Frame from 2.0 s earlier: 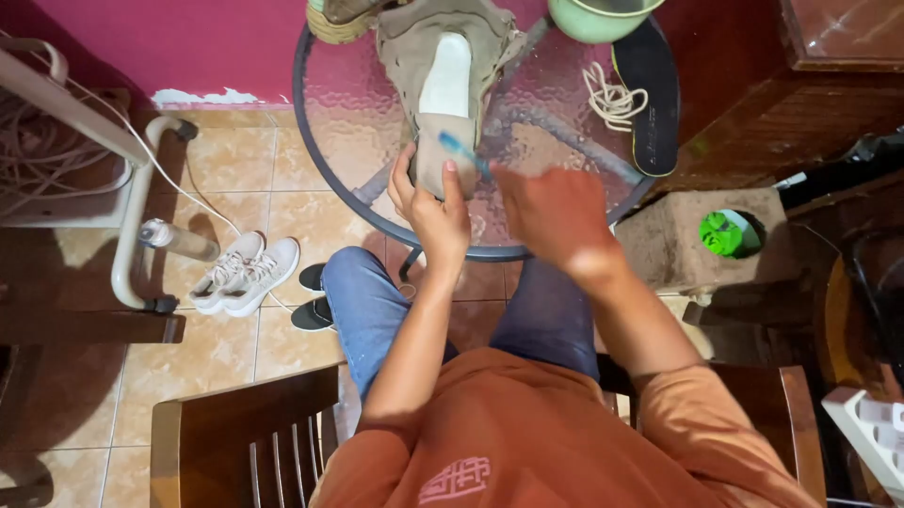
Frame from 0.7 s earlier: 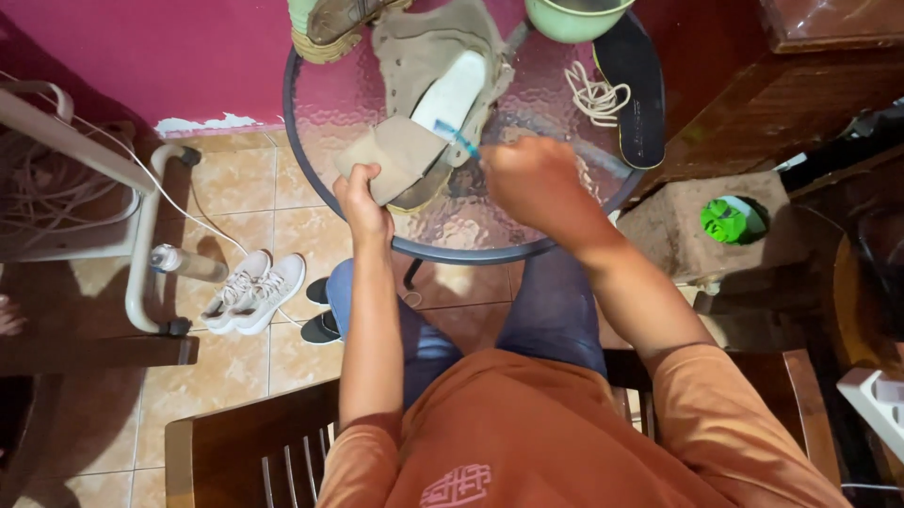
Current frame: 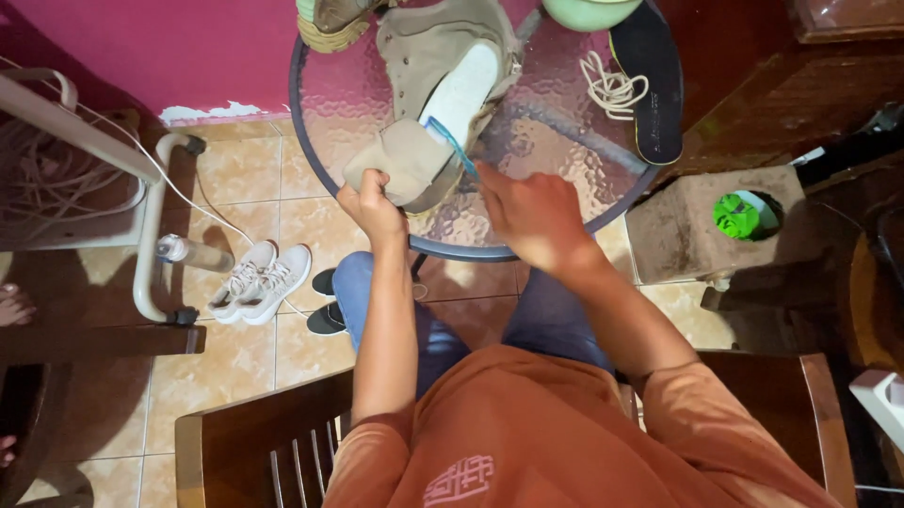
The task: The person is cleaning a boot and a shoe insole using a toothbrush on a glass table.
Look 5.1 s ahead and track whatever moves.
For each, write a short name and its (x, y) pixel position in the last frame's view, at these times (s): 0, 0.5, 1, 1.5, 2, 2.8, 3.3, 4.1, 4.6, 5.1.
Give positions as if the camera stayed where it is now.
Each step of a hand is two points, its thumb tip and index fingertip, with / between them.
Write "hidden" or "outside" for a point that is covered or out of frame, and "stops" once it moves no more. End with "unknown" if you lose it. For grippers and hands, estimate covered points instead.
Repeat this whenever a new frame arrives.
blue toothbrush: (462, 157) (451, 170) (435, 174) (443, 183) (558, 115) (528, 150) (468, 206) (575, 120) (595, 107) (586, 113)
unlaced tan boot: (441, 99) (436, 101) (435, 97) (437, 99) (441, 101) (447, 103) (446, 103) (451, 79) (450, 69) (450, 70)
left hand: (382, 175)/(380, 180) (384, 173)/(382, 183) (387, 177)/(387, 185) (391, 171)/(391, 180) (465, 158)/(414, 102) (444, 205)/(369, 163) (426, 202)/(367, 165) (520, 122)/(413, 15) (465, 79)/outside (492, 72)/(485, 33)
right hand: (487, 197)/(473, 175) (475, 215)/(466, 189) (459, 217)/(449, 192) (475, 218)/(457, 196) (569, 155)/(562, 143) (551, 183)/(551, 169) (498, 220)/(493, 209) (582, 167)/(562, 168) (594, 154)/(575, 155) (590, 157)/(571, 156)

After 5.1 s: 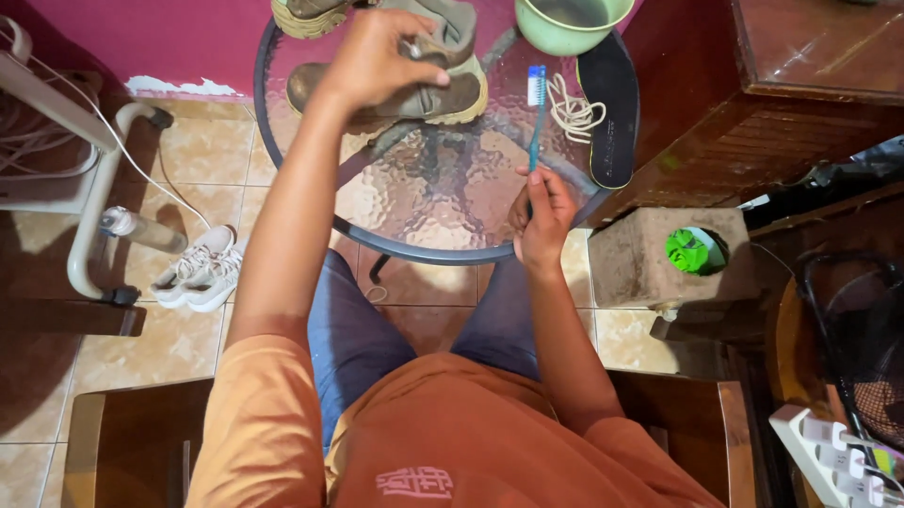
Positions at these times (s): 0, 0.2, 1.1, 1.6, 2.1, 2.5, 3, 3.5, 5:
blue toothbrush: (535, 133) (515, 132) (521, 133) (520, 134) (533, 131) (537, 134) (556, 129) (561, 95) (668, 125)
unlaced tan boot: (410, 73) (407, 72) (402, 80) (388, 51) (397, 63) (447, 96) (465, 111) (470, 96) (352, 67)
left hand: (449, 82)/(446, 43) (434, 53)/(418, 2) (364, 148)/(307, 47) (331, 92)/(315, 73) (344, 115)/(326, 88) (454, 191)/(386, 158) (499, 259)/(453, 194) (481, 188)/(481, 170) (369, 98)/(279, 56)
right hand: (536, 175)/(519, 173) (520, 172)/(509, 173) (527, 174)/(511, 175) (524, 175)/(507, 174) (533, 174)/(514, 181) (542, 174)/(522, 187) (549, 167)/(533, 192) (499, 175)/(546, 152) (605, 160)/(636, 169)

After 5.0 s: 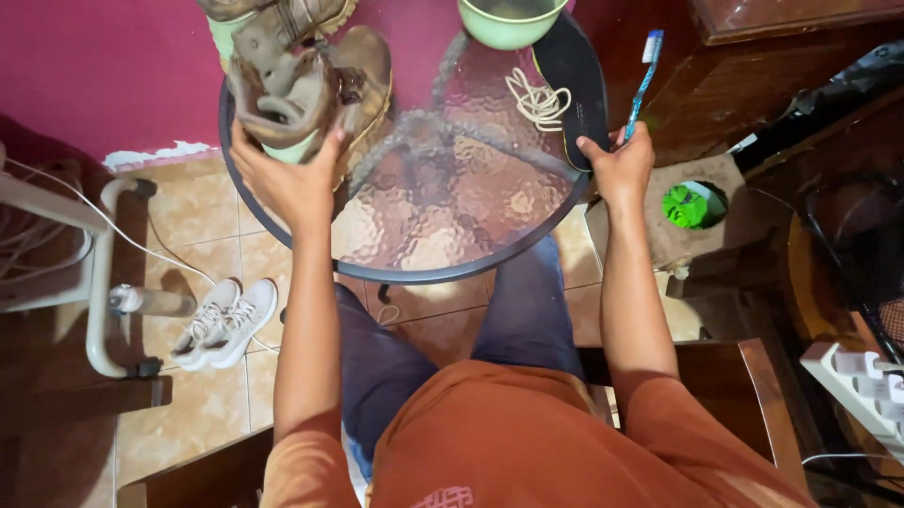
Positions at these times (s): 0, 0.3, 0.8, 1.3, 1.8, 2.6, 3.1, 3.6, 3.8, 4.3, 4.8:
blue toothbrush: (640, 93) (661, 76) (730, 96) (523, 192) (564, 44) outside (591, 10) (503, 152) (477, 194) (501, 157) (501, 167)
black shoe insole: (578, 90) (578, 93) (593, 128) (433, 185) (414, 172) (417, 168) (421, 167) (411, 170) stops
left hand: (338, 135)/(240, 116) (342, 155)/(261, 140) (339, 149)/(230, 134) (429, 229)/(423, 200) (400, 222)/(386, 195) (401, 215)/(373, 191) (404, 214)/(374, 189) (396, 224)/(381, 205) stops
right hand: (585, 140)/(617, 143) (601, 130)/(627, 131) (623, 110)/(661, 134) (512, 235)/(496, 241) (588, 75)/(586, 64) outside (611, 13)/(602, 6) (530, 176)/(522, 145) (499, 206)/(493, 206) (526, 179)/(514, 167) (525, 190)/(515, 181)

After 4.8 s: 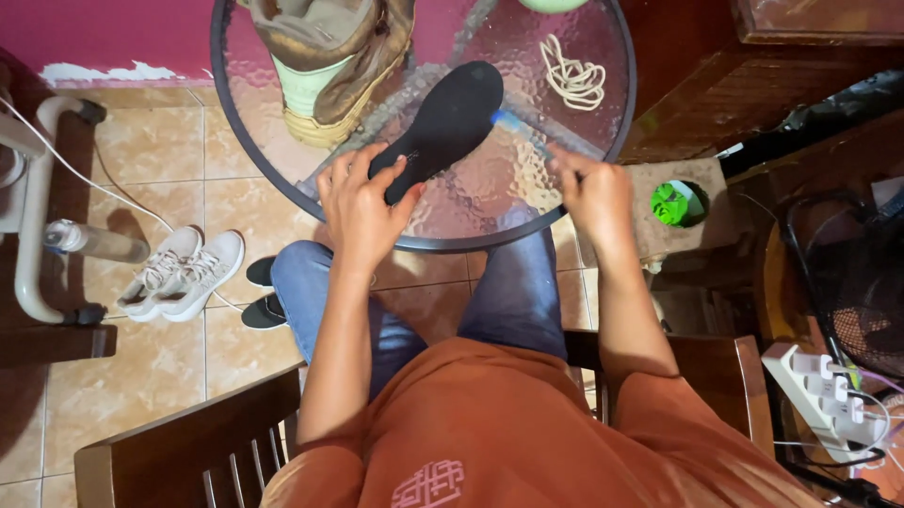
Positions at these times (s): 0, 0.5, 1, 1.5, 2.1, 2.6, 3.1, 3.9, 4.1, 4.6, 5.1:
blue toothbrush: (534, 138) (498, 162) (493, 154) (488, 150) (489, 167) (509, 148) (516, 134) (485, 166) (517, 118) (455, 137) (455, 130)
left hand: (419, 187)/(403, 163) (415, 192)/(404, 166) (416, 192)/(403, 174) (417, 188)/(395, 190) (416, 189)/(395, 192) (415, 187)/(395, 189) (414, 188)/(393, 190) (418, 185)/(407, 175) stops
right hand: (556, 166)/(546, 156) (521, 183)/(517, 184) (508, 179)/(499, 175) (522, 186)/(509, 174) (519, 195)/(510, 186) (533, 179)/(528, 176) (538, 157)/(532, 161) (512, 185)/(497, 177) (536, 142)/(525, 136) (486, 153)/(479, 153) (481, 148)/(472, 146)

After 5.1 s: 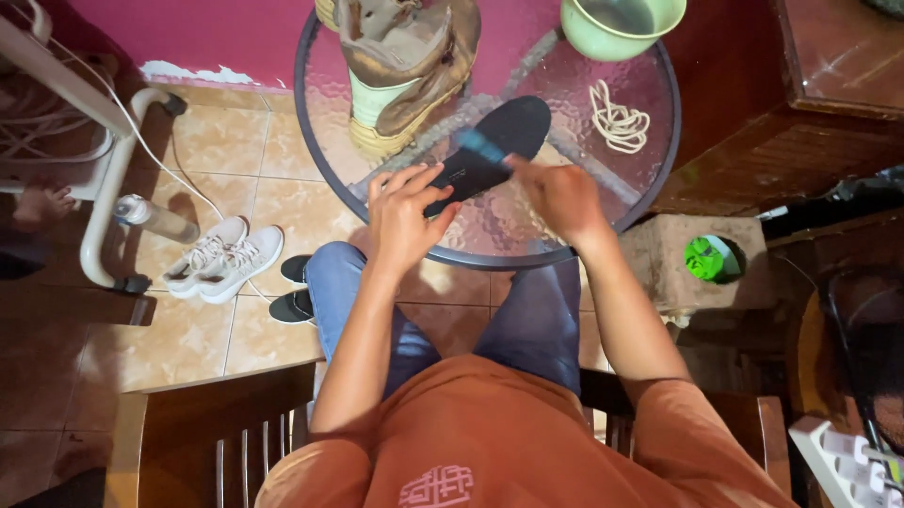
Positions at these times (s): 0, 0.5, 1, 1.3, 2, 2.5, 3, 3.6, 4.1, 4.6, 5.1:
blue toothbrush: (499, 157) (540, 123) (492, 162) (493, 166) (551, 137) (530, 150) (524, 157) (549, 161) (549, 161) (566, 137) (492, 168)
right hand: (520, 176)/(512, 173) (551, 142)/(543, 134) (519, 176)/(510, 176) (525, 183)/(519, 188) (561, 163)/(566, 172) (549, 171)/(541, 156) (550, 184)/(539, 168) (567, 181)/(559, 165) (561, 180)/(557, 170) (579, 155)/(572, 144) (526, 185)/(511, 180)

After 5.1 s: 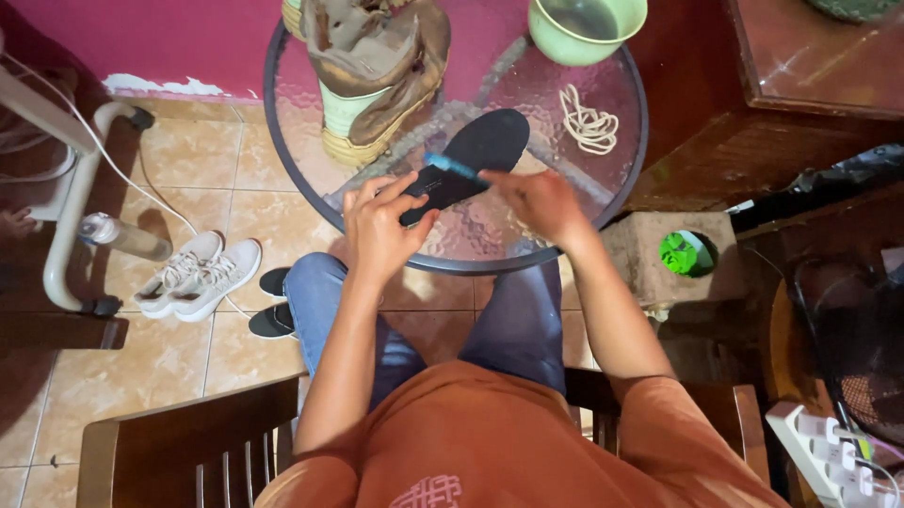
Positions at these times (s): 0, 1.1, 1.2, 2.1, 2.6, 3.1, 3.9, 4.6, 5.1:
blue toothbrush: (469, 174) (539, 152) (521, 159) (495, 147) (478, 154) (491, 150) (500, 177) (544, 171) (519, 184)
black shoe insole: (468, 162) (465, 163) (465, 161) (464, 160) (465, 163) (464, 166) (441, 172) stops
left hand: (432, 212)/(426, 201) (433, 212)/(426, 201) (432, 212)/(426, 201) (432, 210)/(426, 200) (432, 213)/(426, 201) (429, 217)/(421, 204) (500, 228)/(472, 176) (496, 230)/(475, 179) (497, 229)/(485, 189)
right hand: (503, 190)/(489, 185) (553, 177)/(546, 173) (540, 183)/(532, 172) (507, 167)/(507, 174) (495, 173)/(485, 170) (516, 169)/(512, 168) (520, 194)/(511, 183) (559, 192)/(553, 191) (539, 201)/(538, 211)

